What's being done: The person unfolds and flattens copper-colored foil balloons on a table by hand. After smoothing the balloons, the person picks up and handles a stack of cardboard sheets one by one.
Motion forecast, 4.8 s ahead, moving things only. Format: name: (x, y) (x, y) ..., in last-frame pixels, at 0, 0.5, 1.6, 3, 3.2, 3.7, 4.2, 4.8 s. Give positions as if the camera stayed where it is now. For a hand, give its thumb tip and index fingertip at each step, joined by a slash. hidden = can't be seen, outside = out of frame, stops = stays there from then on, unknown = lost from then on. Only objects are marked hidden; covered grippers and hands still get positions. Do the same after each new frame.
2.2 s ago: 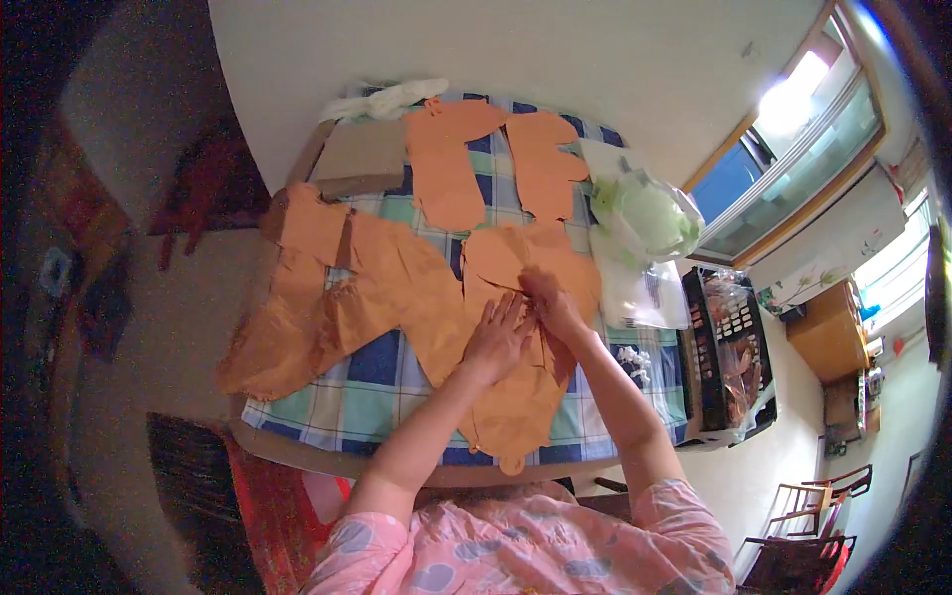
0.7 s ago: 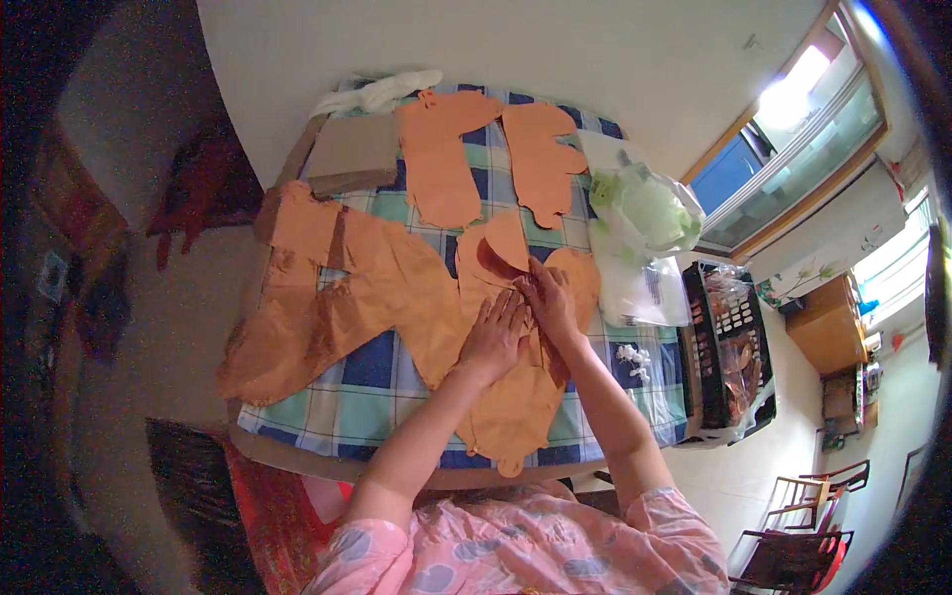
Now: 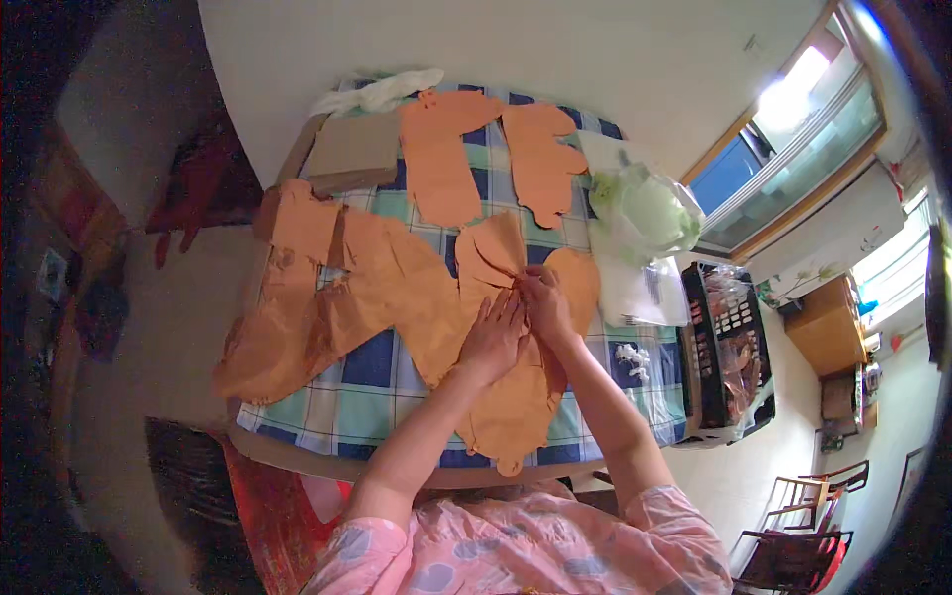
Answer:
copper foil balloon: (506, 357) (507, 358) (510, 349) (515, 351) (516, 353) (526, 356) (500, 347) (497, 358)
left hand: (527, 335)/(521, 301) (517, 312)/(519, 292) (512, 298)/(509, 274) (514, 303)/(509, 275) (527, 302)/(515, 270) (525, 299)/(514, 270) (483, 270)/(472, 252) (523, 323)/(520, 297)
right hand: (527, 284)/(525, 278) (518, 299)/(516, 284) (522, 295)/(519, 276) (564, 305)/(567, 285) (545, 317)/(543, 290) (547, 326)/(544, 301) (535, 325)/(530, 302) (532, 321)/(527, 298)

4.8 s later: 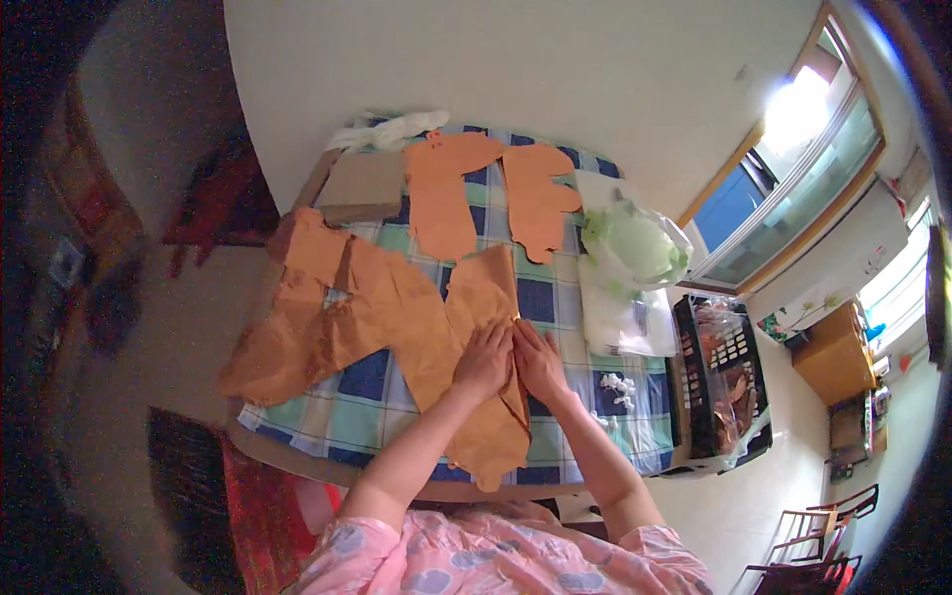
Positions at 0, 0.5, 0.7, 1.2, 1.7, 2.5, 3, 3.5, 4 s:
copper foil balloon: (485, 384) (488, 376) (493, 377) (489, 374) (487, 376) (488, 380) (484, 376) (489, 374) (476, 366)
left hand: (510, 352)/(508, 327) (507, 328)/(513, 307) (511, 330)/(515, 308) (509, 322)/(509, 302) (506, 322)/(509, 302) (508, 321)/(510, 309) (506, 320)/(509, 299) (505, 316)/(506, 301) (467, 278)/(458, 276)
right hand: (519, 351)/(515, 328) (517, 349)/(512, 326) (522, 345)/(519, 322) (517, 307)/(514, 285) (533, 294)/(526, 286) (537, 412)/(530, 415) (537, 391)/(529, 385) (517, 306)/(515, 293) (501, 312)/(499, 297)

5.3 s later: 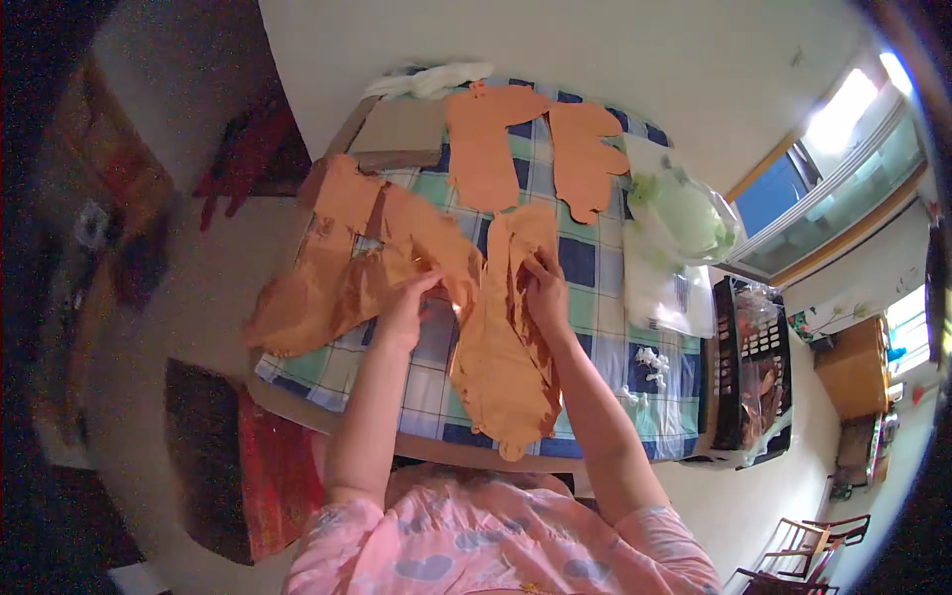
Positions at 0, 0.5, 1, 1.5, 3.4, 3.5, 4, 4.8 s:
left hand: (431, 277)/(443, 271) (481, 281)/(484, 257) (516, 298)/(519, 268) (517, 295)/(516, 267) (473, 436)/(484, 410) (471, 448)/(481, 424) (499, 466)/(508, 452) (491, 445)/(495, 436)
right hand: (532, 277)/(523, 260) (537, 277)/(532, 264) (532, 278)/(528, 263) (535, 266)/(546, 240) (504, 277)/(517, 251) stops

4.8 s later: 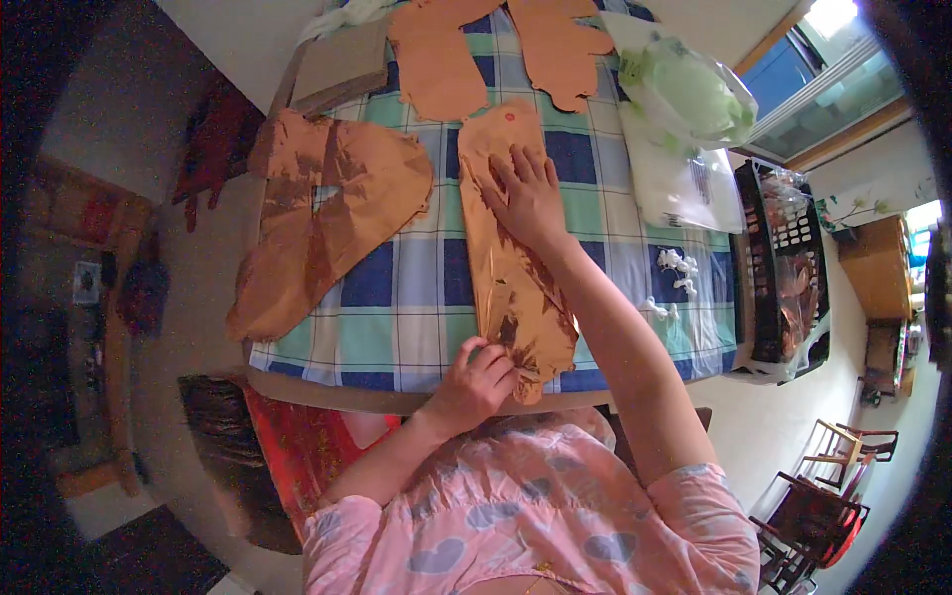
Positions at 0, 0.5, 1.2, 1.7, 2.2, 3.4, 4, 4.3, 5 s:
left hand: (507, 386)/(509, 375) (499, 370)/(503, 357) (471, 209)/(465, 181) (475, 322)/(480, 278) (493, 353)/(490, 305) (470, 254)/(471, 223) (485, 201)/(479, 169) (487, 209)/(480, 176) (498, 220)/(494, 188)

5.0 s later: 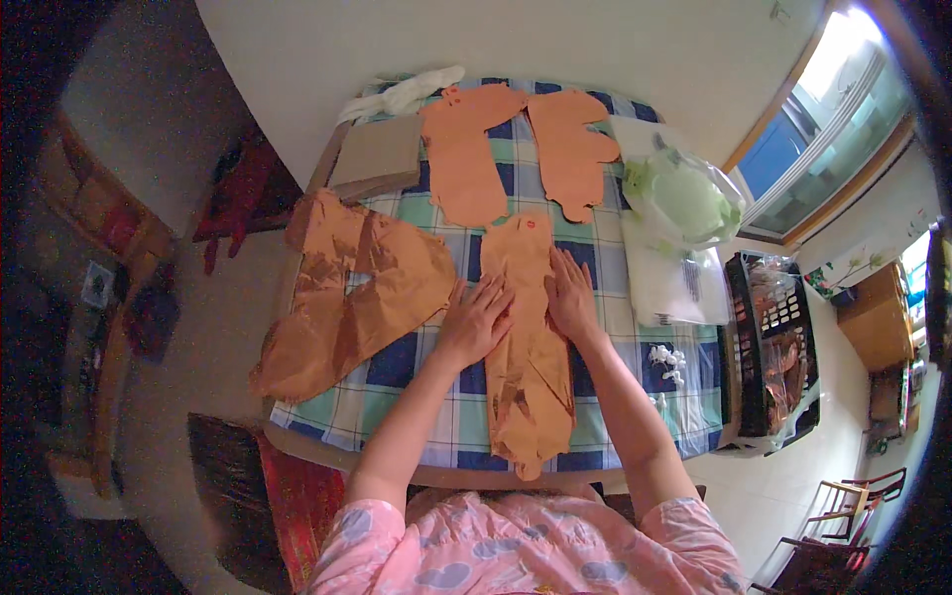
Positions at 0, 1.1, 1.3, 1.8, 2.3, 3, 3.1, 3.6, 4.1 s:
left hand: (510, 319)/(508, 290) (485, 323)/(484, 293) (492, 325)/(489, 297) (498, 326)/(489, 295) (501, 383)/(492, 336) (423, 321)/(421, 290) (412, 260)/(414, 236) (391, 182)/(391, 170) (411, 184)/(397, 161)
right hand: (548, 279)/(554, 249) (525, 286)/(529, 258) (518, 291)/(530, 256) (517, 291)/(528, 255) (515, 294)/(527, 257) (569, 275)/(578, 249) (585, 281)/(592, 259) (573, 285)/(579, 264) (569, 286)/(574, 266)

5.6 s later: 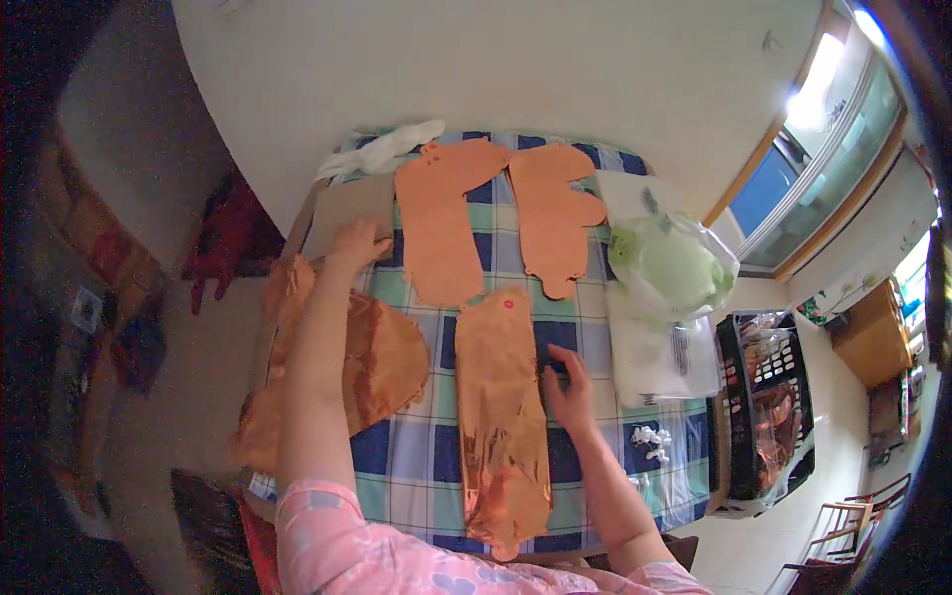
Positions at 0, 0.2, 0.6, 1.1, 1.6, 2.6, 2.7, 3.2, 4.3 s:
cardboard sheet: (351, 213) (352, 212) (343, 214) (344, 216) (350, 217) (333, 239) (325, 262) (376, 513) (351, 514)
left hand: (387, 244)/(374, 227) (381, 242)/(368, 233) (378, 242)/(370, 234) (379, 234)/(374, 229) (381, 243)/(379, 235) (339, 252)/(338, 249) (329, 290)/(322, 277) (347, 508)/(338, 480) (351, 500)/(340, 468)
right hand: (549, 371)/(553, 350) (551, 372)/(554, 351) (547, 372)/(551, 351) (547, 372)/(549, 351) (551, 372)/(553, 353) (550, 367)/(552, 348) (560, 366)/(563, 348) (458, 473)/(457, 434) (444, 464)/(433, 434)

